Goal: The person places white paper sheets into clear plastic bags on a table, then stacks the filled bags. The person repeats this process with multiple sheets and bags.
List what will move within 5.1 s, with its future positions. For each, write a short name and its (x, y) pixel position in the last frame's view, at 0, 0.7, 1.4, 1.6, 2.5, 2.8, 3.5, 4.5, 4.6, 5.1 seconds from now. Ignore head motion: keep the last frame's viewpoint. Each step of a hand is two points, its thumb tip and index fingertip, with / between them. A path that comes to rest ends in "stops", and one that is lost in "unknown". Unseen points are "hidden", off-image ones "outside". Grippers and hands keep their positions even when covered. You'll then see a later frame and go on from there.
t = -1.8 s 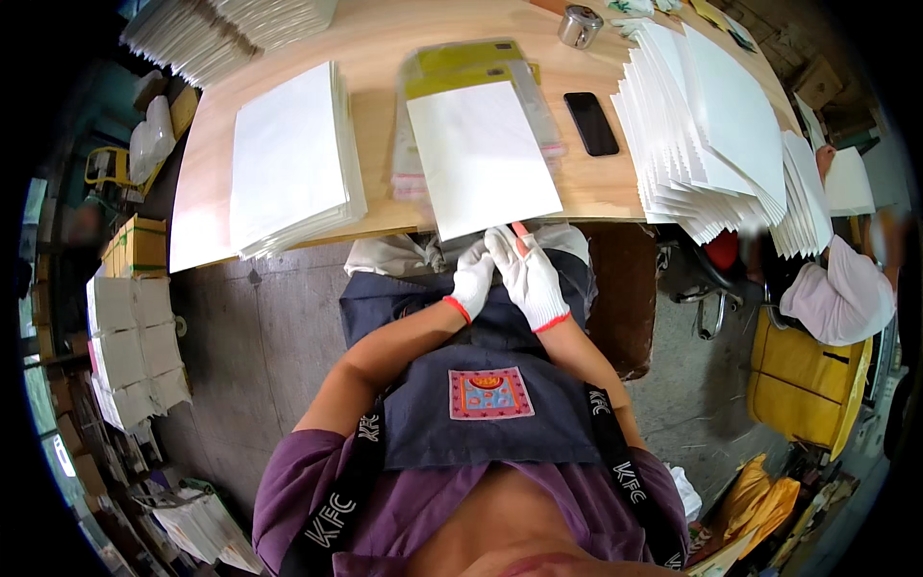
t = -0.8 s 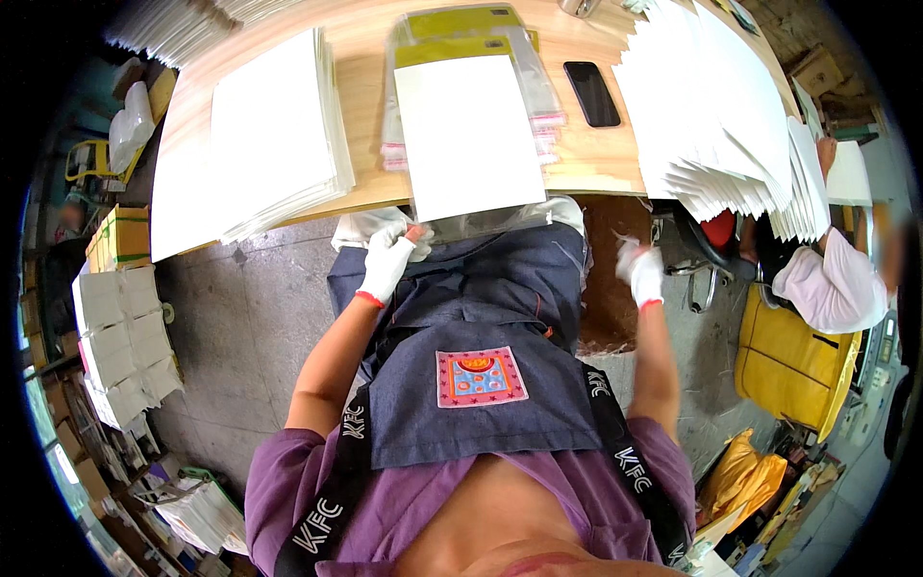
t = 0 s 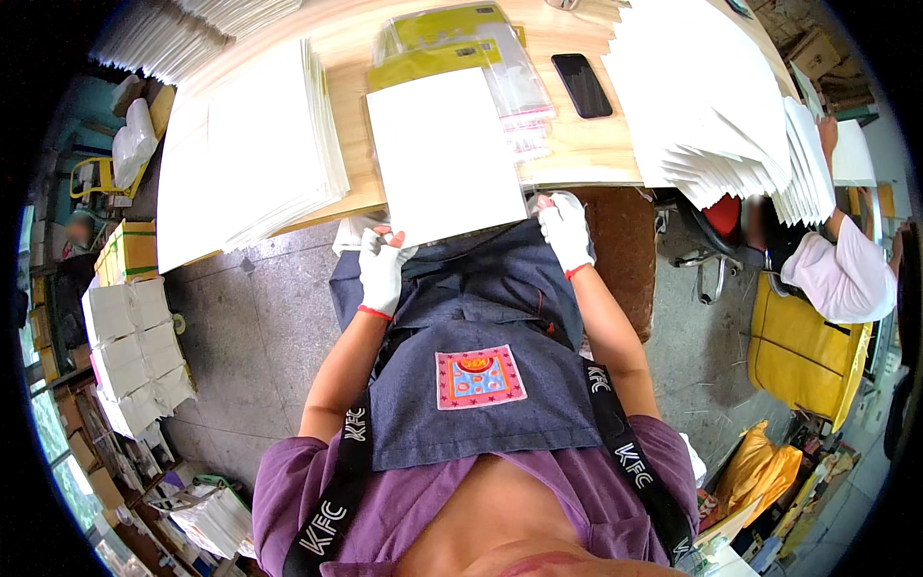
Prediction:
white sheet in clear plastic bag: (446, 156) (257, 140) stops
clear plastic bag with yellow header: hidden (423, 104) (537, 268) (551, 279) (538, 263) (533, 243) (460, 92) (468, 91) stops
clear plastic bag with yellow header: hidden hidden (608, 214) (599, 216) (574, 250) (591, 225) (454, 95) hidden hidden hidden
left hand: (399, 235)/(395, 227) (217, 228)/(210, 217) (405, 252)/(396, 220) (490, 232)/(490, 219) (501, 232)/(486, 226) (497, 190)/(487, 176) (403, 44)/(386, 18) (401, 276)/(400, 251) (388, 286)/(381, 256) (364, 286)/(347, 261)
right hand: (537, 203)/(542, 216) (323, 176)/(339, 192) (697, 113)/(696, 106) (613, 163)/(613, 158) (472, 280)/(471, 282) (496, 311)/(488, 310) (504, 287)/(498, 284) (645, 475)/(557, 437) (608, 347)/(566, 309) (581, 309)/(589, 309)

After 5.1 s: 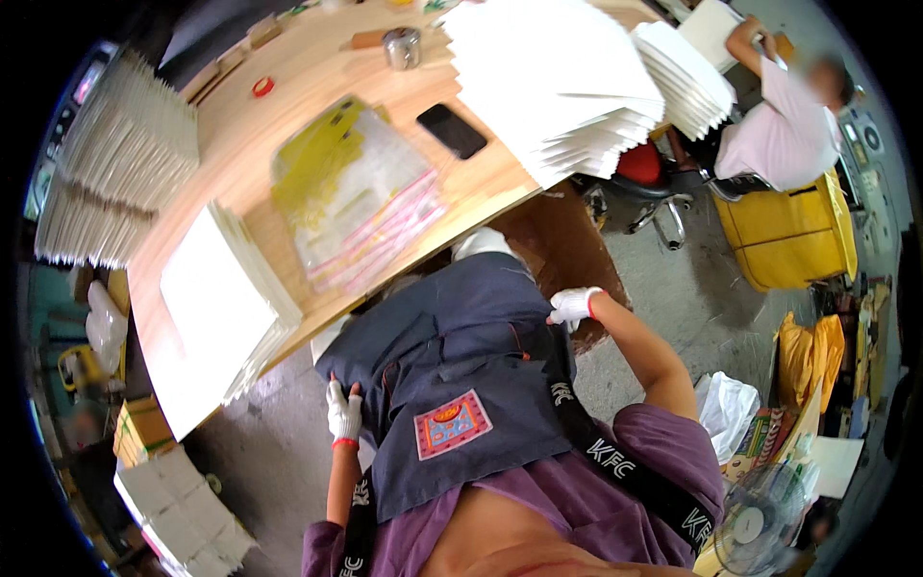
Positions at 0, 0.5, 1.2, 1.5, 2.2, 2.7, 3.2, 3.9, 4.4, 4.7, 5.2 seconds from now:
white paper sheet: hidden (580, 58) (580, 70) (583, 62) (463, 263) (453, 229) (440, 246) (388, 211) (387, 209) (386, 219) (383, 221)
clear plastic bag with yellow header: (356, 198) (356, 198) (356, 198) (356, 198) (341, 184) (335, 182) (341, 189) (381, 216) (381, 214) (382, 225) (382, 226)
thin adhesive backing strip: hidden hidden hidden hidden hidden hidden hidden hidden (421, 278) (517, 224) hidden
left hand: (356, 390)/(333, 375) (376, 362)/(365, 340) (392, 321)/(386, 297) (397, 241)/(383, 220) (351, 241)/(347, 226) (331, 228)/(342, 212) (390, 232)/(387, 214) (416, 305)/(420, 297) (385, 309)/(392, 307) (379, 318)/(388, 318) (386, 313)/(383, 308)
right hand: (548, 322)/(557, 318) (563, 96)/(563, 77) (597, 181)/(610, 180) (654, 123)/(632, 122) (559, 245)/(535, 223) (531, 254)/(525, 240) (511, 290)/(506, 274) (448, 281)/(431, 288) (395, 311)/(396, 302) (549, 207)/(545, 217) (478, 263)/(468, 242)

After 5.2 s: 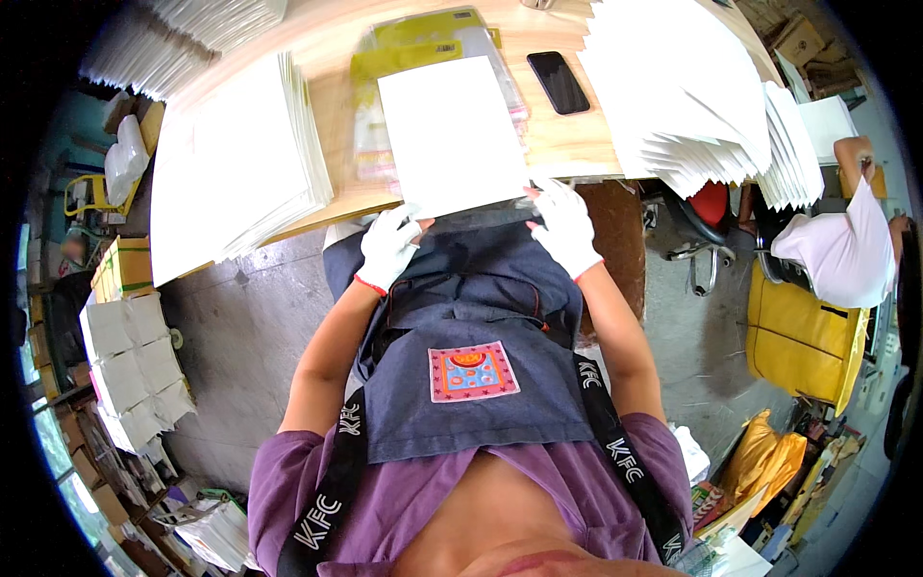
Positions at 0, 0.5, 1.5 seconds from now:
white paper sheet: (453, 137) (440, 147) (256, 156)
clear plastic bag with yellow header: (453, 140) (440, 147) (256, 156)
left hand: (420, 228)/(420, 221) (400, 224)/(399, 219) (216, 286)/(199, 276)
right hand: (532, 218)/(532, 193) (537, 188)/(532, 201) (579, 88)/(582, 68)

